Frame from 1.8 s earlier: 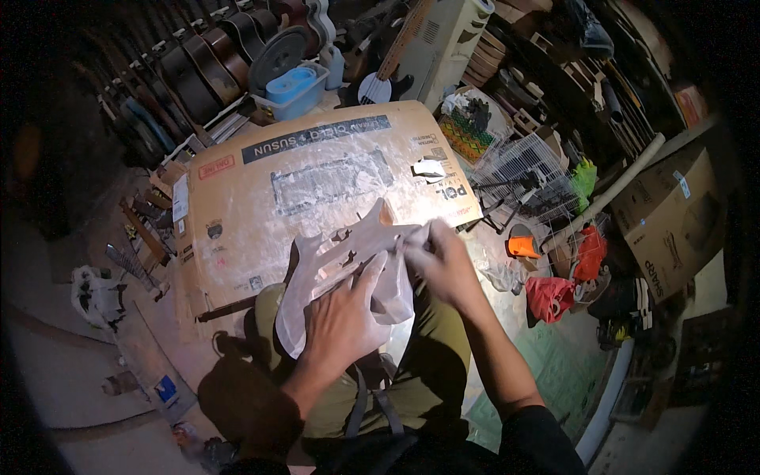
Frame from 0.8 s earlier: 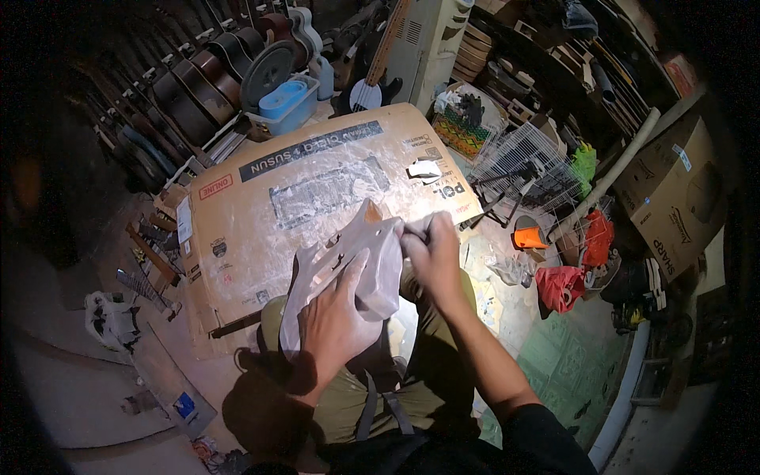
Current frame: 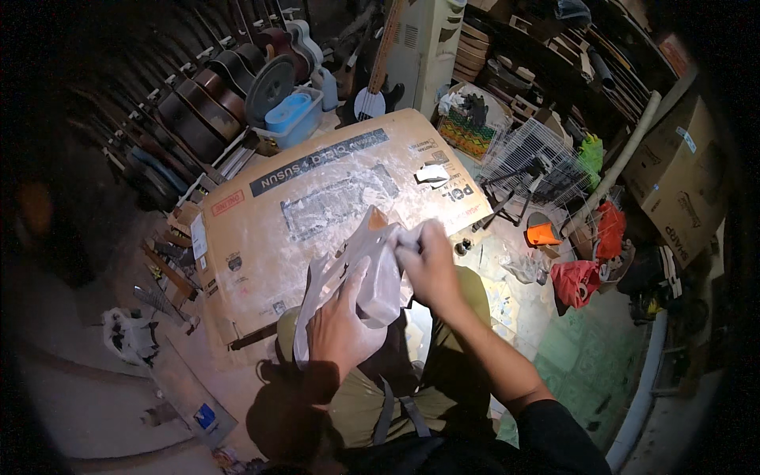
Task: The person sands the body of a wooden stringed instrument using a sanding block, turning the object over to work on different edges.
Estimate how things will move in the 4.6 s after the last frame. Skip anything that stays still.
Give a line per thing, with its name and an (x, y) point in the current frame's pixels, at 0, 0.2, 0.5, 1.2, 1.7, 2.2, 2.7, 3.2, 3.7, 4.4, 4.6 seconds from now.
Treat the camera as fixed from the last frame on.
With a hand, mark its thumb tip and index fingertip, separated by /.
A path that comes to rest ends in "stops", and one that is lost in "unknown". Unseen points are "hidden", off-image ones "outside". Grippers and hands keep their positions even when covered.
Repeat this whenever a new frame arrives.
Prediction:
folded sandpaper pad: (410, 236) (431, 209) (406, 246) (412, 251) (423, 229) (421, 233) (417, 235) (422, 233) (417, 244) (434, 274) (420, 337)
left hand: (379, 319)/(360, 270) (375, 320)/(356, 272) (369, 314)/(347, 261) (373, 316)/(353, 266) (376, 317)/(357, 267) (382, 318)/(364, 271) (378, 315)/(361, 262) (381, 319)/(362, 268) (379, 315)/(363, 262) (357, 320)/(336, 272) (358, 315)/(338, 270)
right hand: (393, 242)/(415, 243) (412, 218)/(431, 225) (405, 242)/(411, 239) (396, 255)/(412, 255) (407, 251)/(420, 249) (406, 245)/(425, 248) (403, 242)/(420, 246) (407, 238)/(421, 243) (402, 242)/(416, 250) (415, 288)/(423, 270) (392, 355)/(383, 293)

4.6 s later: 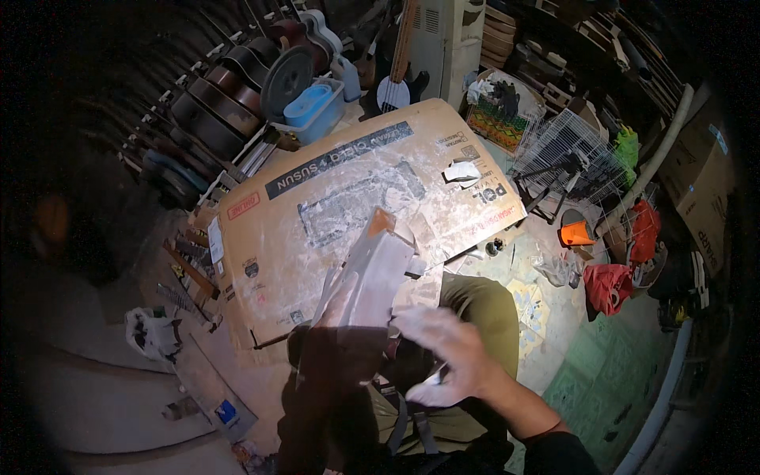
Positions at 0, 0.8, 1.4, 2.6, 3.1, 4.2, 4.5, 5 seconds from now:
wooden guitar body: (366, 285) (330, 259) (292, 229) (315, 197) (313, 204) (318, 265) (330, 267) (315, 268)
folded sandpaper pad: (436, 376) hidden hidden hidden hidden (340, 319) (358, 273) (347, 307)
left hand: (375, 339)/(355, 290) (325, 290)/(306, 251) (250, 192)/(226, 167) (301, 137)/(270, 114) (300, 171)/(272, 134) (331, 302)/(291, 264) (337, 298)/(302, 264) (337, 290)/(299, 261)
right hand: (404, 393)/(399, 327) (390, 249)/(400, 207) (375, 303)/(386, 279) (379, 308)/(386, 292) (380, 295)/(388, 285) (320, 303)/(329, 304) (330, 281)/(344, 279) (318, 298)/(330, 297)

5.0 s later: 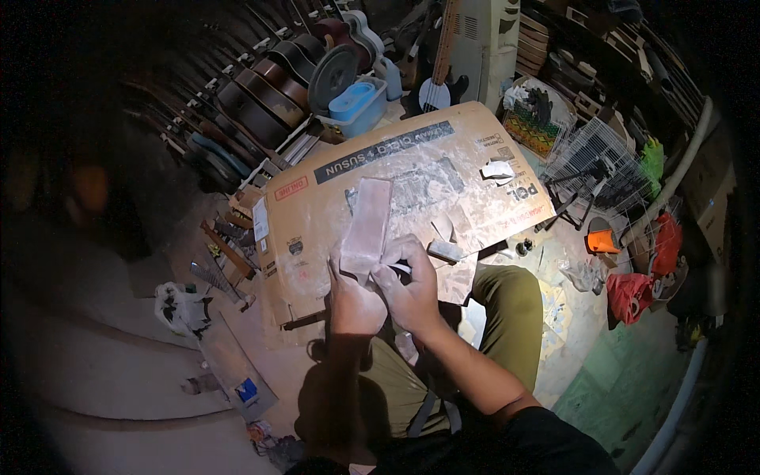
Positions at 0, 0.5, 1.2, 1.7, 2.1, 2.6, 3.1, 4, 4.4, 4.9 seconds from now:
wooden guitar body: (366, 237) (357, 235) (349, 227) (339, 229) (338, 233) (350, 229) (348, 231) (332, 198) (345, 200) (355, 200)
folded sandpaper pad: (398, 268) (383, 270) (369, 247) (356, 242) (355, 230) (375, 190) (431, 192) (451, 241) stops
left hand: (384, 259)/(351, 231) (375, 246)/(357, 220) (370, 246)/(356, 218) (359, 243)/(343, 217) (360, 261)/(338, 239) (369, 275)/(345, 238) (351, 259)/(333, 233) (269, 169)/(260, 160) (305, 161)/(279, 153) (333, 176)/(292, 148)
right hand: (372, 259)/(383, 257) (358, 264)/(369, 259) (348, 249)/(362, 244) (338, 236)/(351, 239) (343, 219)/(354, 226) (359, 188)/(374, 195) (418, 191)/(427, 195) (444, 244)/(451, 241) stops

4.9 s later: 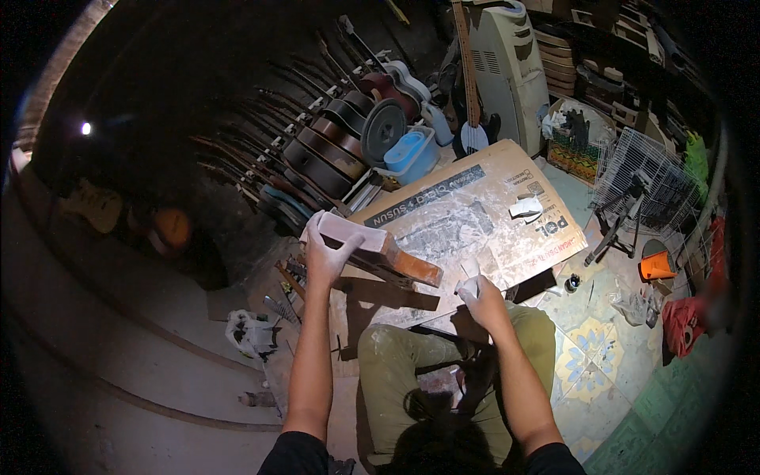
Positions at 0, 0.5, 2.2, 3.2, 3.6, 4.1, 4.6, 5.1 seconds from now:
wooden guitar body: (373, 252) (374, 250) (366, 280) (384, 283) (390, 284) (398, 291) (401, 293) (408, 287)
folded sandpaper pad: (468, 287) (470, 287) (391, 254) (387, 275) (388, 302) (402, 283) (417, 260) (403, 307)
left hand: (353, 233)/(322, 212) (344, 235)/(324, 215) (373, 300)/(364, 279) (388, 306)/(373, 279) (391, 314)/(373, 282) (396, 318)/(381, 286) (400, 318)/(385, 286) (405, 320)/(388, 286)
right hand: (460, 292)/(471, 286) (461, 291)/(473, 286) (403, 296)/(384, 271) (414, 303)/(376, 278) (418, 320)/(388, 302) (422, 311)/(391, 285) (441, 288)/(409, 262) (435, 313)/(407, 294)

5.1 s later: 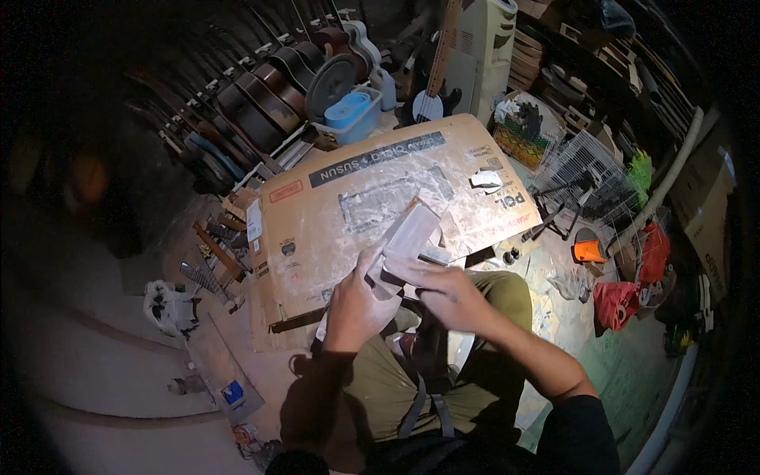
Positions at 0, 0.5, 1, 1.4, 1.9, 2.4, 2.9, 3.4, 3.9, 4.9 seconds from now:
wooden guitar body: (404, 245) (399, 250) (390, 253) (393, 249) (394, 249) (392, 242) (400, 254) (402, 249) (403, 248) (396, 246)
folded sandpaper pad: (397, 267) (422, 232) (414, 225) (418, 239) (419, 222) (380, 272) (427, 221) (413, 262) (407, 267) (387, 278)
left hand: (400, 282)/(379, 243) (396, 282)/(376, 246) (389, 282)/(368, 246) (391, 282)/(368, 245) (391, 281)/(371, 244) (386, 286)/(363, 248) (399, 286)/(379, 248) (395, 288)/(377, 249) (399, 284)/(378, 248) (392, 288)/(372, 249)
right hand: (431, 275)/(406, 252) (432, 265)/(404, 239) (440, 245)/(410, 215) (426, 264)/(401, 237) (439, 243)/(415, 220) (416, 296)/(379, 277) (442, 261)/(420, 236) (437, 284)/(409, 263) (433, 290)/(402, 264) (424, 298)/(388, 275)

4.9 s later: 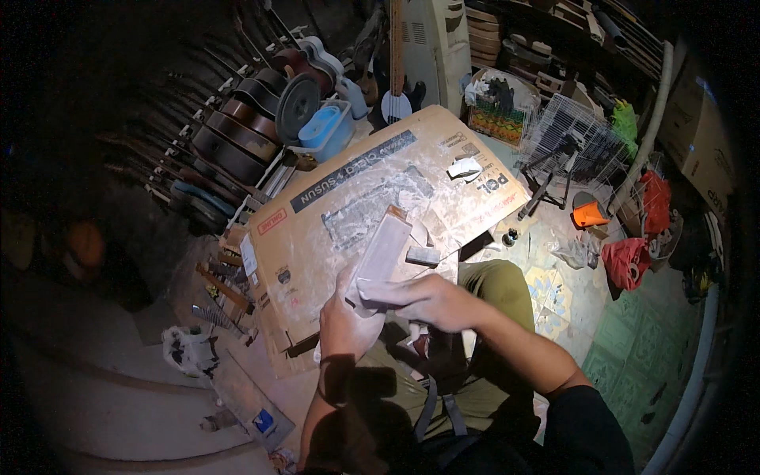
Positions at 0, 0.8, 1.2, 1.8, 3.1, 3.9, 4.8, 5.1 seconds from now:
wooden guitar body: (380, 258) (394, 265) (388, 261) (398, 259) (366, 246) (397, 282) (383, 252) (344, 240)
folded sandpaper pad: (372, 292) (417, 228) (394, 272) (405, 251) (377, 255) (441, 240) (426, 224) (449, 248)
left hand: (383, 299)/(357, 265) (395, 298)/(372, 266) (389, 296)/(364, 263) (397, 293)/(374, 260) (374, 275)/(350, 248) (415, 307)/(397, 265) (385, 281)/(361, 252) (341, 241)/(316, 219)
right hand: (413, 305)/(372, 289) (438, 256)/(410, 231) (412, 291)/(381, 266) (425, 276)/(394, 254) (418, 287)/(369, 251) (481, 280)/(440, 238) (438, 265)/(426, 218) (452, 268)/(445, 237)

